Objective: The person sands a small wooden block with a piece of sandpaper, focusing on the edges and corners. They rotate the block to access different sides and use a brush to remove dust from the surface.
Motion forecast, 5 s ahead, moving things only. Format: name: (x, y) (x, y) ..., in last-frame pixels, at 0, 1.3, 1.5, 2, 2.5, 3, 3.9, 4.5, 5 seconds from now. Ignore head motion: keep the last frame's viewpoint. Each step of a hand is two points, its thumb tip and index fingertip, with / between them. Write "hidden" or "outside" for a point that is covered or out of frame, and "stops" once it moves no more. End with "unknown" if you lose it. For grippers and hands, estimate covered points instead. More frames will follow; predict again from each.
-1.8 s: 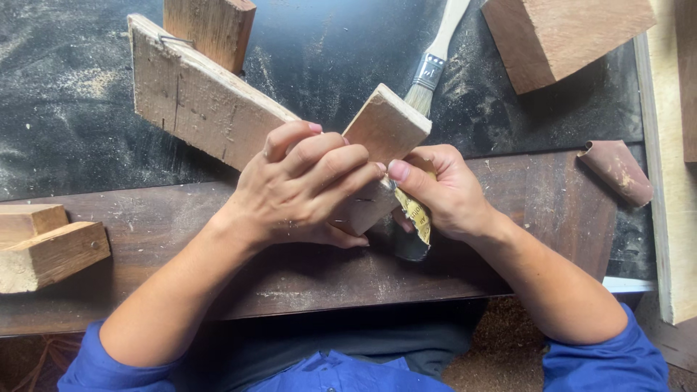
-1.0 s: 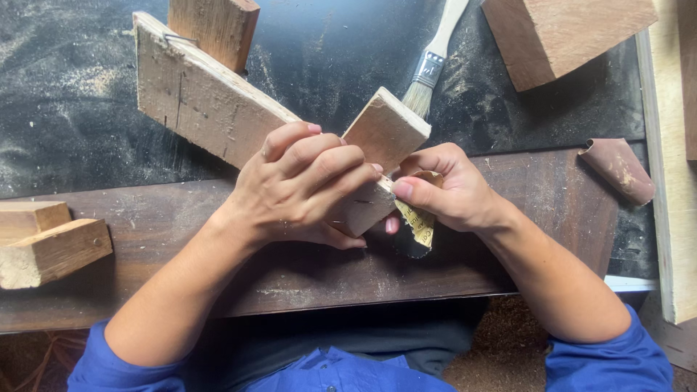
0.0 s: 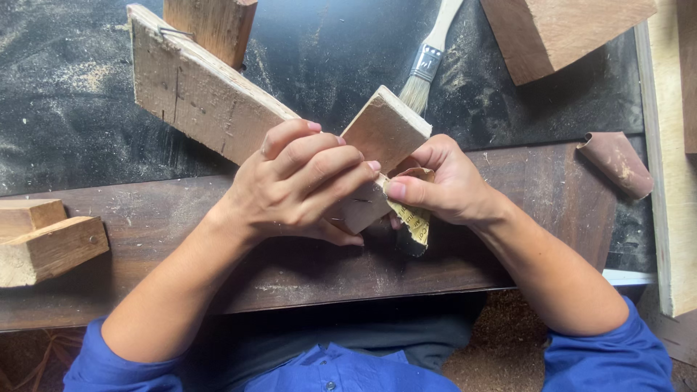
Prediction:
wooden board with two nailed cross blocks: (259, 123) (267, 102) (266, 107) (269, 102) (263, 84) (262, 157) (265, 160) (265, 152) (264, 148)
black sandpaper piece with yellow backing: (411, 213) (422, 159) (448, 162) (446, 162) (427, 156) (420, 130) (409, 153) (417, 185) (396, 168)
left hand: (372, 238)/(374, 161) (371, 213)/(375, 152) (368, 228)/(362, 128) (378, 211)/(360, 137) (363, 199)/(352, 88) (379, 192)/(332, 109) (382, 200)/(335, 98) (379, 203)/(351, 86) (376, 197)/(354, 87)
right hand: (391, 189)/(371, 178) (447, 137)/(424, 147) (472, 111)/(443, 123) (454, 133)/(445, 143) (447, 156)/(457, 117) (408, 167)/(429, 105) (423, 134)/(411, 104) (418, 184)/(414, 170) (410, 165)/(393, 134)

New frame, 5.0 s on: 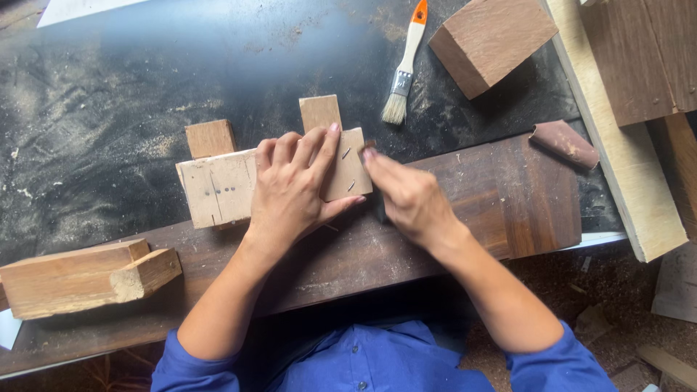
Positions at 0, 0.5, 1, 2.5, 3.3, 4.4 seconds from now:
wooden board with two nailed cross blocks: (274, 177) (274, 177) (271, 179) (272, 183) (276, 184) (294, 187)
black sandpaper piece with yellow backing: (375, 176) (378, 206) (377, 212) (377, 213) (383, 212) (386, 174)
left hand: (364, 201)/(331, 124) (361, 199)/(330, 123) (362, 201)/(327, 126) (356, 201)/(319, 129) (359, 213)/(328, 134) (362, 233)/(356, 152)
right hand: (385, 173)/(366, 151) (384, 193)/(371, 174) (376, 202)/(369, 182) (381, 193)/(378, 187) (381, 178)/(374, 171) (392, 163)/(390, 151)

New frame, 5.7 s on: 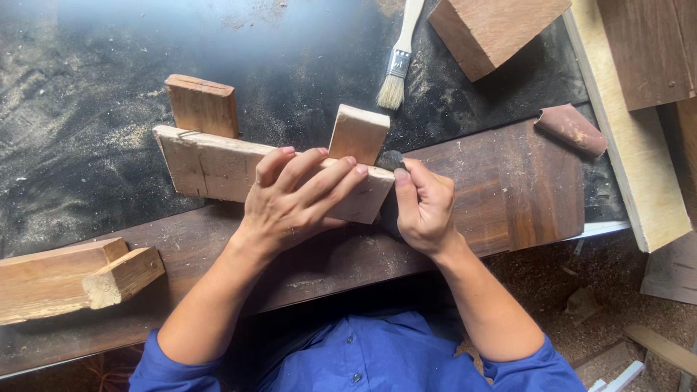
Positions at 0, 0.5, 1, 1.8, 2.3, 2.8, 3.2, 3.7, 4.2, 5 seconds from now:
wooden board with two nailed cross blocks: (274, 174) (273, 172) (273, 172) (270, 170) (285, 141) (289, 143) (297, 136) (265, 114) (282, 123) (287, 129)
black sandpaper piece with yellow backing: (392, 191) (392, 183) (398, 198) (393, 203) (408, 212) (392, 206) (398, 173) (388, 205) (368, 226) (352, 232)
left hand: (348, 219)/(363, 166) (352, 213)/(363, 169) (345, 193)/(364, 184) (365, 210)/(309, 161) (342, 196)/(325, 189) (341, 200)/(349, 187) (368, 266)/(381, 191) (340, 198)/(299, 149) (350, 210)/(303, 143) (347, 219)/(312, 152)
right hand: (398, 170)/(388, 169) (377, 183)/(382, 169) (407, 175)/(402, 197) (384, 201)/(378, 192) (411, 202)/(411, 203) (383, 200)/(393, 198) (400, 156)/(412, 164) (379, 201)/(400, 201) (364, 228)/(379, 215) (352, 230)/(369, 225)

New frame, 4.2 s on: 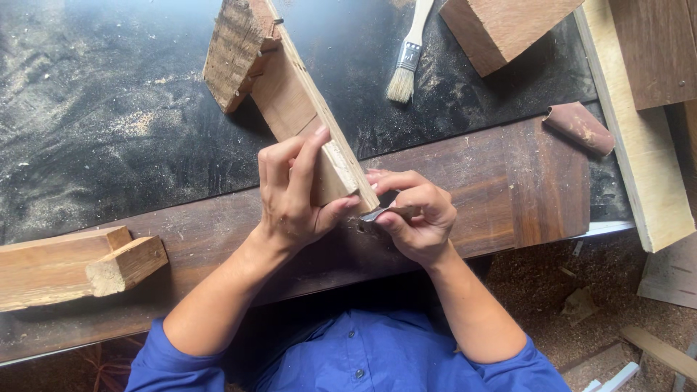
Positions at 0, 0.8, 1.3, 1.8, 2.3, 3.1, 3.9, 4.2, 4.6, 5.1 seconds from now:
wooden board with two nailed cross blocks: (300, 109) (304, 115) (304, 112) (307, 114) (299, 102) (275, 124) (270, 98) (260, 99) (273, 95) (263, 95)
black sandpaper piece with yellow backing: (381, 216) (366, 221) (369, 223) (371, 218) (359, 210) (346, 257) (348, 200) (344, 192) (344, 202) (347, 207)
left hand: (363, 199)/(319, 130) (360, 208)/(328, 140) (362, 206)/(328, 138) (360, 208)/(330, 142) (357, 204)/(324, 137) (335, 238)/(301, 167) (338, 190)/(294, 124) (338, 190)/(290, 127) (341, 199)/(297, 130) (336, 194)/(288, 128)
right hand: (378, 218)/(392, 206) (368, 218)/(383, 215) (365, 217)/(379, 215) (361, 216)/(383, 217) (361, 206)/(380, 209) (332, 261)/(351, 235) (343, 211)/(366, 198) (339, 177)/(350, 193) (343, 187)/(361, 198) (334, 206)/(368, 203)

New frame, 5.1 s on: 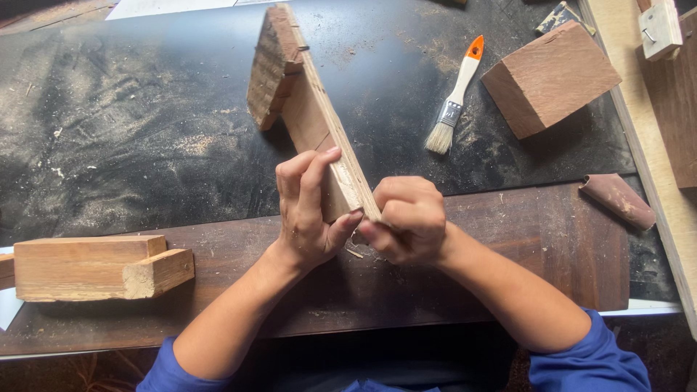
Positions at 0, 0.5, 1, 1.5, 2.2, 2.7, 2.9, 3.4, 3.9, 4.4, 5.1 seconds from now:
wooden board with two nailed cross blocks: (314, 118) (309, 124) (314, 124) (305, 128) (329, 134) (328, 133) (319, 128) (323, 130) (324, 133) (328, 140) (324, 134)
black sandpaper piece with yellow backing: (372, 229) (377, 221) (382, 231) (394, 214) (381, 220) (380, 215) (375, 234) (372, 256) (378, 238) (379, 231) (376, 231)
left hand: (364, 215)/(330, 149) (364, 214)/(326, 149) (365, 218)/(331, 154) (340, 224)/(313, 154) (352, 239)/(333, 164) (352, 233)/(329, 163) (334, 230)/(317, 160) (338, 232)/(319, 161) (339, 235)/(320, 164) (342, 242)/(323, 166) (339, 235)/(320, 163)
right hand: (361, 225)/(393, 229) (364, 217)/(393, 223) (369, 230)/(388, 228) (399, 200)/(399, 211) (374, 243)/(383, 239) (374, 226)/(382, 242) (367, 270)/(370, 251) (357, 282)/(364, 252) (366, 267)/(371, 252) (368, 258)/(375, 250) (369, 242)/(372, 249)

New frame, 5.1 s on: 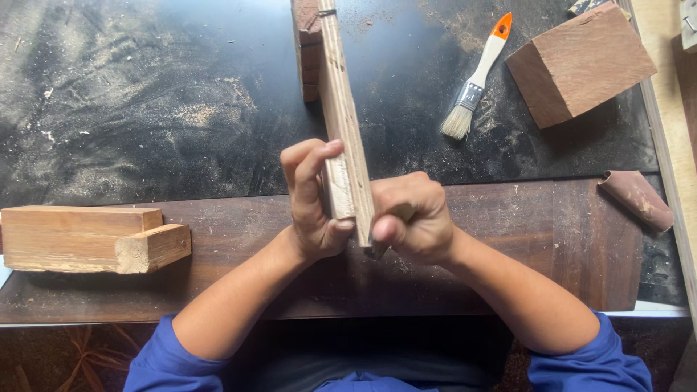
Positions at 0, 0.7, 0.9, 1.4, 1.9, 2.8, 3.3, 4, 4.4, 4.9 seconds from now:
wooden board with two nailed cross blocks: (338, 111) (344, 111) (342, 112) (356, 117) (379, 128) (327, 106) (320, 109) (345, 118) (320, 113) (338, 119)
black sandpaper piece with yellow backing: (390, 220) (397, 207) (395, 218) (403, 212) (419, 159) (393, 219) (392, 222) (397, 233) (387, 231) (397, 239)
left hand: (350, 222)/(331, 143) (356, 225)/(336, 145) (349, 225)/(336, 146) (365, 229)/(350, 145) (395, 251)/(383, 169) (371, 203)/(330, 133) (364, 210)/(326, 135) (355, 223)/(336, 144) (368, 212)/(324, 141) (370, 222)/(336, 145)
right hand: (385, 232)/(384, 238) (383, 235)/(395, 234) (384, 259)/(401, 243) (385, 217)/(403, 232) (409, 144)/(415, 178) (372, 224)/(396, 220) (373, 219)/(388, 229) (365, 242)/(399, 240) (349, 220)/(373, 218) (355, 251)/(381, 237)

